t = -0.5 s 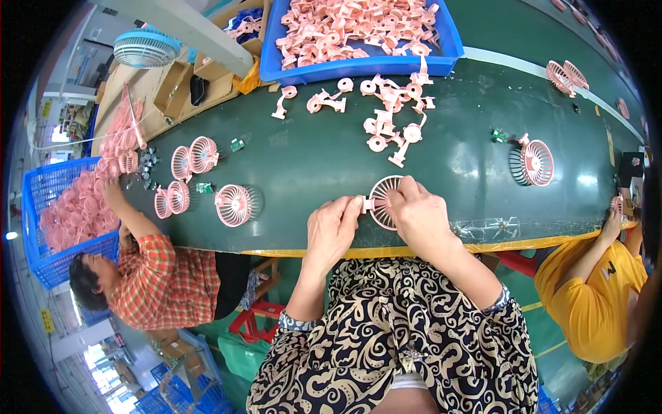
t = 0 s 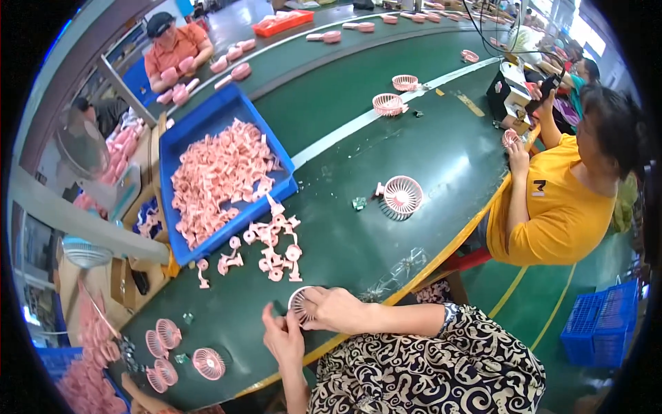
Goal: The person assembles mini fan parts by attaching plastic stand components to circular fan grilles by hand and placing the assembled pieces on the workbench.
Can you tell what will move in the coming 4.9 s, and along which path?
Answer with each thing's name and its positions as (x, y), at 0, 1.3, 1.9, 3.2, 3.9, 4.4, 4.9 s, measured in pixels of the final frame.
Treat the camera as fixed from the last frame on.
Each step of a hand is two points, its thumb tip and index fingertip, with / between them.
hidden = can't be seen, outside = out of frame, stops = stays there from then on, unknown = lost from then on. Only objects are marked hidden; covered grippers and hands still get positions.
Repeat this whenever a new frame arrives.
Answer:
pink round fan grille: (307, 307) (388, 205) stops
pink round fan grille: (208, 363) (256, 339) (267, 338) (283, 329) (280, 324) (382, 216) (353, 234)
pink round fan grille: (168, 333) (168, 333) (168, 333) (168, 333) (168, 333) (181, 324) (284, 315)
pink plastic stand piece: (294, 262) (297, 266) (325, 281) hidden hidden hidden hidden
left hand: (289, 313)/(269, 303) (285, 348)/(267, 326) (266, 349)/(248, 337) (281, 333)/(282, 334) (244, 319)/(233, 313) (197, 322)/(194, 327) (291, 336)/(281, 321)
right hand: (312, 324)/(310, 306) (307, 255)/(295, 252) (336, 280)/(327, 269) (309, 323)/(309, 318) (325, 325)/(313, 301) (388, 213)/(394, 199) (306, 250)/(308, 242)

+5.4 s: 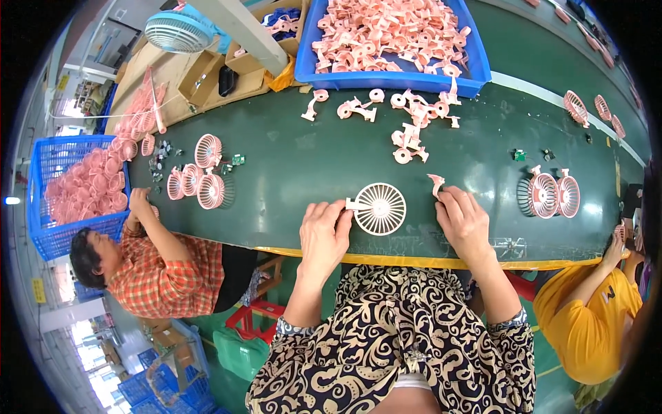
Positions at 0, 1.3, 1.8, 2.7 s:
pink round fan grille: (380, 208) (405, 221) (402, 221) (530, 189)
pink plastic stand piece: (437, 185) (401, 218) hidden hidden
left hand: (346, 211)/(344, 202) (369, 219)/(370, 219) (383, 216)/(370, 198) (206, 193)/(189, 192)
right hand: (443, 203)/(443, 195) (401, 228)/(407, 216) (400, 229)/(405, 221) (509, 191)/(521, 182)

